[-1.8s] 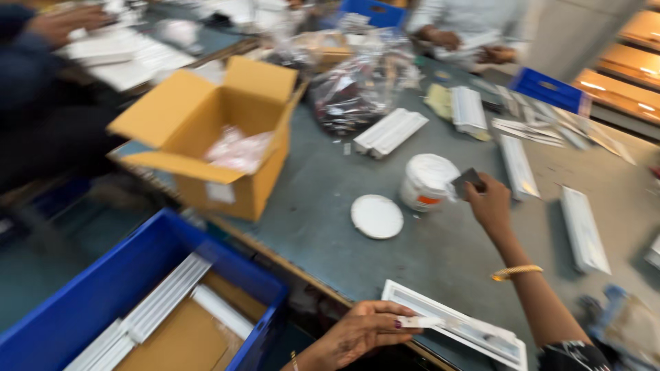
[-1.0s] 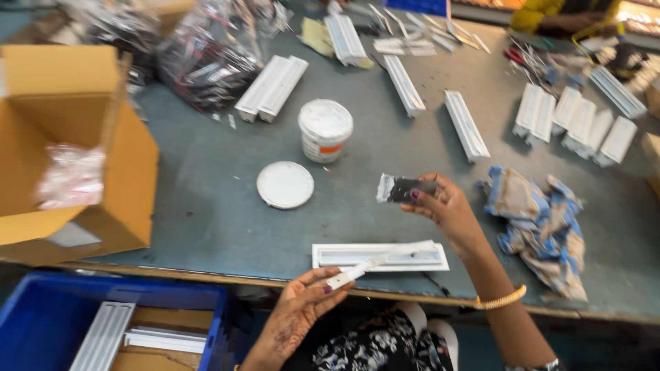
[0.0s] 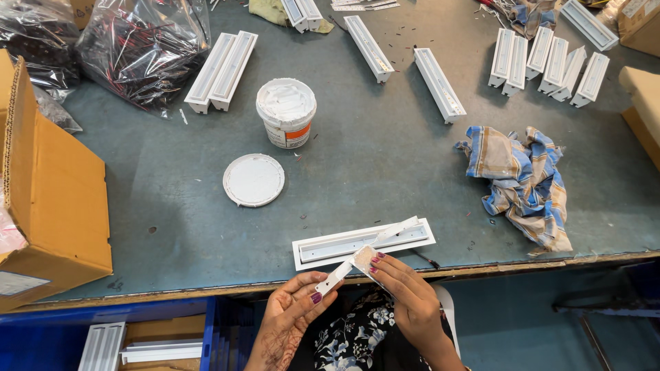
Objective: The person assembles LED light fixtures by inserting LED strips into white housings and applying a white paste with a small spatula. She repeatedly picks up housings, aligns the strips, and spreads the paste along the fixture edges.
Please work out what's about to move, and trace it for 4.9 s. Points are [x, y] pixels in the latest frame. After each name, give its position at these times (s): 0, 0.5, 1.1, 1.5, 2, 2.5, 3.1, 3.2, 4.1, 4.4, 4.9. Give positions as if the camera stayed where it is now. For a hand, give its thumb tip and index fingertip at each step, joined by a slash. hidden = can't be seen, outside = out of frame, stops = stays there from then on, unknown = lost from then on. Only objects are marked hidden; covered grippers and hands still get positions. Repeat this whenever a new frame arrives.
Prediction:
white LED strip: [344, 269] [349, 271] [350, 269] [359, 263] [364, 265] [372, 270] [364, 270] [362, 270] [363, 272] stops
flat metal spatula blade: [369, 263] [374, 268] [370, 270] [357, 284] [351, 292] [356, 299] [369, 295] [377, 287] [401, 268] [392, 285] [376, 317]
left hand: [314, 291]/[323, 277] [317, 291]/[326, 279] [319, 293]/[327, 277] [322, 298]/[324, 273] [329, 300]/[327, 275] [333, 303]/[328, 277] [324, 295]/[324, 269] [326, 296]/[330, 272] [332, 306]/[336, 288] [335, 306]/[339, 287] [337, 309]/[340, 283]
right hand: [396, 283]/[375, 268] [402, 292]/[385, 276] [405, 293]/[383, 276] [387, 308]/[369, 292] [378, 325]/[360, 307] [383, 333]/[365, 316] [394, 319]/[382, 305] [405, 312]/[395, 295] [404, 274]/[416, 255] [395, 289]/[403, 270] [380, 322]/[387, 301]

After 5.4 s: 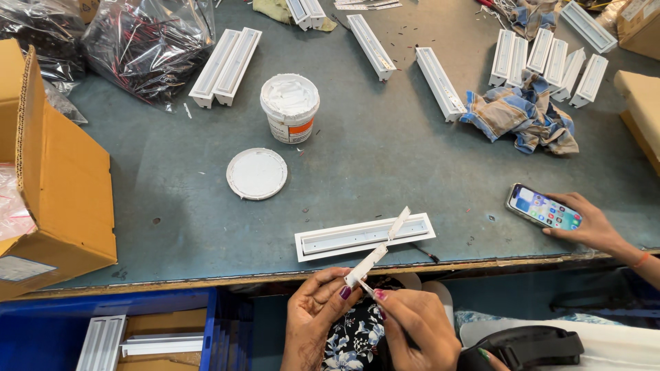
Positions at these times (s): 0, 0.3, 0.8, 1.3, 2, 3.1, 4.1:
white LED strip: [370, 262] [371, 258] [361, 261] [361, 259] [367, 258] [357, 263] [360, 263]
flat metal spatula blade: [373, 293] [401, 274] [399, 264] [403, 271] [383, 284] [393, 266] [398, 270]
left hand: [343, 290]/[346, 272] [344, 285]/[345, 266] [336, 281]/[340, 264] [331, 279]/[336, 263] [332, 282]/[338, 266] [329, 282]/[336, 267] [325, 287]/[329, 270]
right hand: [385, 307]/[385, 295] [415, 284]/[417, 271] [416, 278]/[414, 273] [422, 287]/[419, 280] [397, 296]/[405, 295] [409, 278]/[410, 275] [417, 284]/[416, 279]

